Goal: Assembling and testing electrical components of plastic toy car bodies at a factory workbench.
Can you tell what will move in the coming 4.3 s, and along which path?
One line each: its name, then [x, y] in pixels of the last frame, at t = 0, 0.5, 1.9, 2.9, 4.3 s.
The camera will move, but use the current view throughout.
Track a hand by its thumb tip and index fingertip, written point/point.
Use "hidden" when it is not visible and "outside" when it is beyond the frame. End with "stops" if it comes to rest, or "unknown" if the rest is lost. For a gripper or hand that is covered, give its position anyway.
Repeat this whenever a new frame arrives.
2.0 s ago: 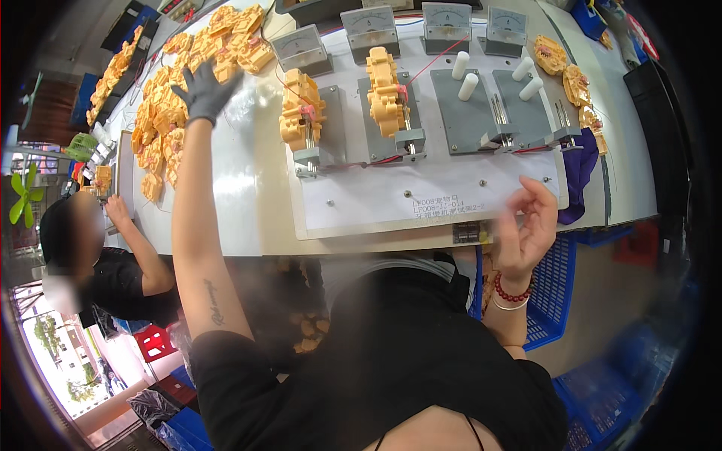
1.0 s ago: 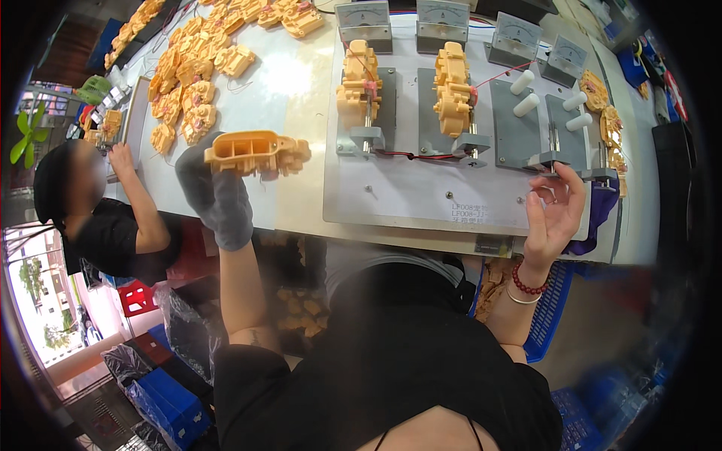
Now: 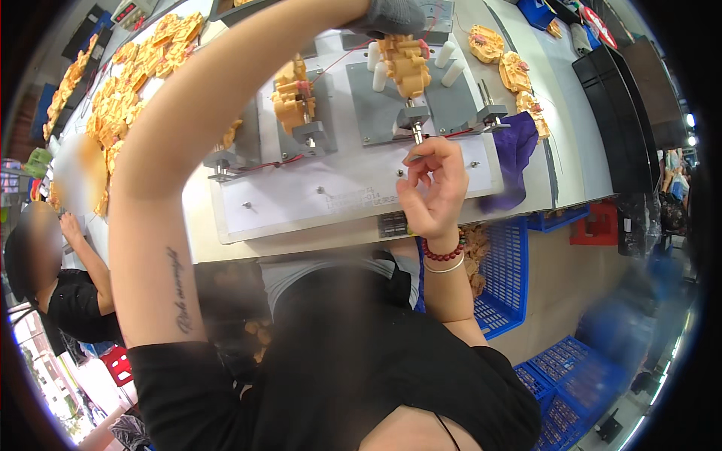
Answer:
orange plastic toy car gearbox body: [405, 64] [377, 86] [374, 75] stops
orange plastic toy car gearbox body: hidden hidden [131, 221] [455, 82] [462, 71]
left hand: [386, 30]/[373, 33] [375, 47]/[361, 48] [102, 227]/[120, 172] [436, 59]/[479, 68] [337, 205]/[330, 197]
right hand: [402, 181]/[412, 148] [393, 193]/[406, 150] [487, 145]/[514, 117] [468, 153]/[489, 126] [410, 184]/[415, 184]

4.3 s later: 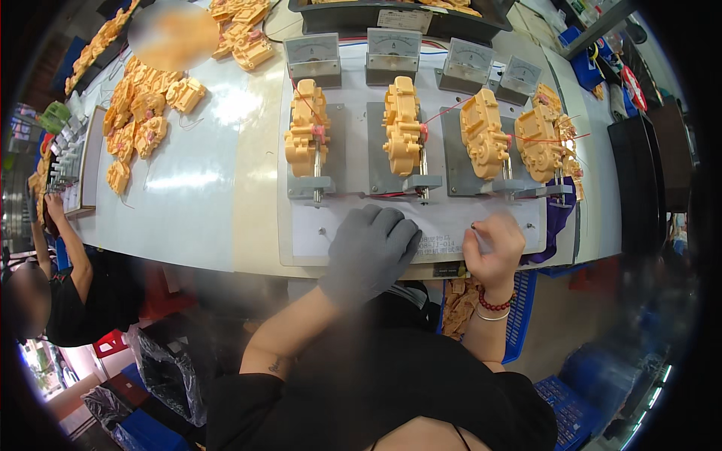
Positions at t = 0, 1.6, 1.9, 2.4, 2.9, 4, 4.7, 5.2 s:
left hand: [410, 241]/[408, 233] [422, 218]/[414, 208] [425, 222]/[414, 208] [426, 224]/[414, 210] [424, 223]/[412, 209] stops
right hand: [475, 232]/[481, 234] [486, 210]/[490, 207] [488, 205]/[490, 199] [483, 203]/[487, 201] [487, 205]/[488, 201] [488, 207]/[487, 201] [497, 202]/[492, 197] [492, 198]/[490, 192]

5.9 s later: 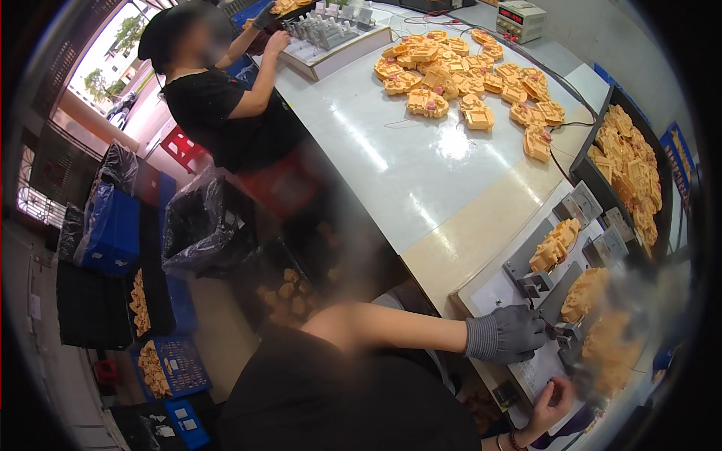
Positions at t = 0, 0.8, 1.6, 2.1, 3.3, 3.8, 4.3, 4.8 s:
left hand: [527, 355]/[526, 342] [525, 350]/[528, 340] [497, 303]/[495, 297] [507, 309]/[503, 298] [488, 296]/[492, 292] [489, 296]/[495, 294] [486, 297]/[491, 294] [481, 283]/[480, 278]
right hand: [554, 383]/[555, 381] [553, 380]/[552, 384] [568, 410]/[568, 412] [557, 379]/[561, 375] [543, 384]/[548, 381] [543, 384]/[548, 382] [542, 384]/[546, 382] [540, 372]/[544, 374]

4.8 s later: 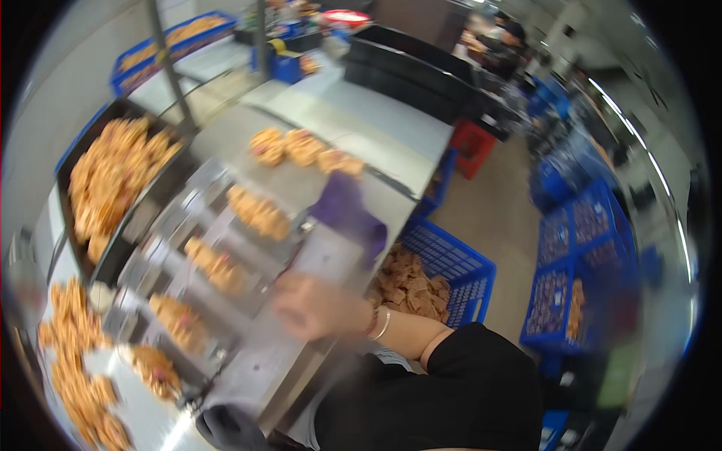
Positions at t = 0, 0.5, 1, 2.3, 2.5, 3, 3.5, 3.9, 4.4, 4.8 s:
left hand: [225, 407]/[221, 408] [224, 406]/[217, 407] [236, 408]/[227, 402] [236, 390]/[229, 393] stops
right hand: [290, 314]/[290, 308] [285, 319]/[287, 313] [297, 313]/[296, 309] [288, 282]/[290, 282] [303, 269]/[301, 267] stops

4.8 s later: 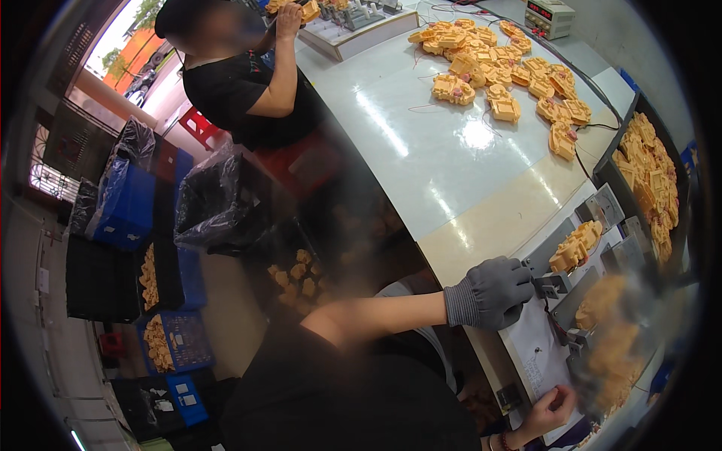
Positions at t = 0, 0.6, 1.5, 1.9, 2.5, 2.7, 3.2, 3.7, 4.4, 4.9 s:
right hand: [558, 391]/[561, 388] [557, 391]/[560, 389] [556, 392]/[557, 393] [557, 394]/[558, 393] [556, 393]/[556, 394] [555, 394]/[556, 394] [564, 388]/[562, 388] [560, 383]/[560, 381] [562, 395]/[565, 392] [493, 347]/[515, 336]

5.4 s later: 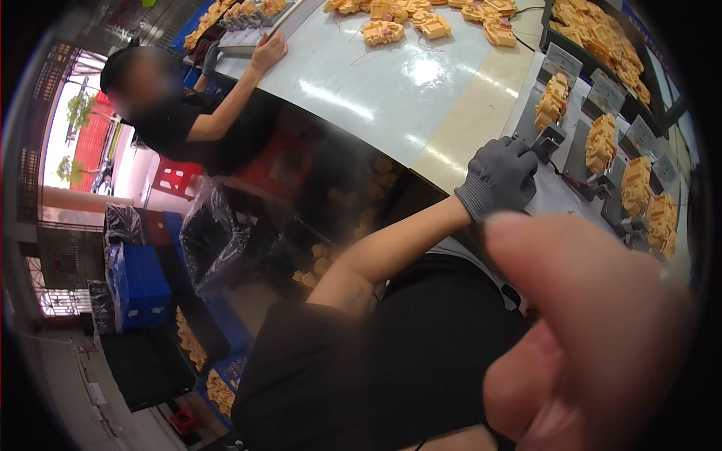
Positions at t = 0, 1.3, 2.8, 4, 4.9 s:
right hand: [538, 309]/[526, 234] [567, 210]/[559, 156] [580, 242]/[584, 246] [565, 214]/[566, 207] [562, 216]/[563, 209]

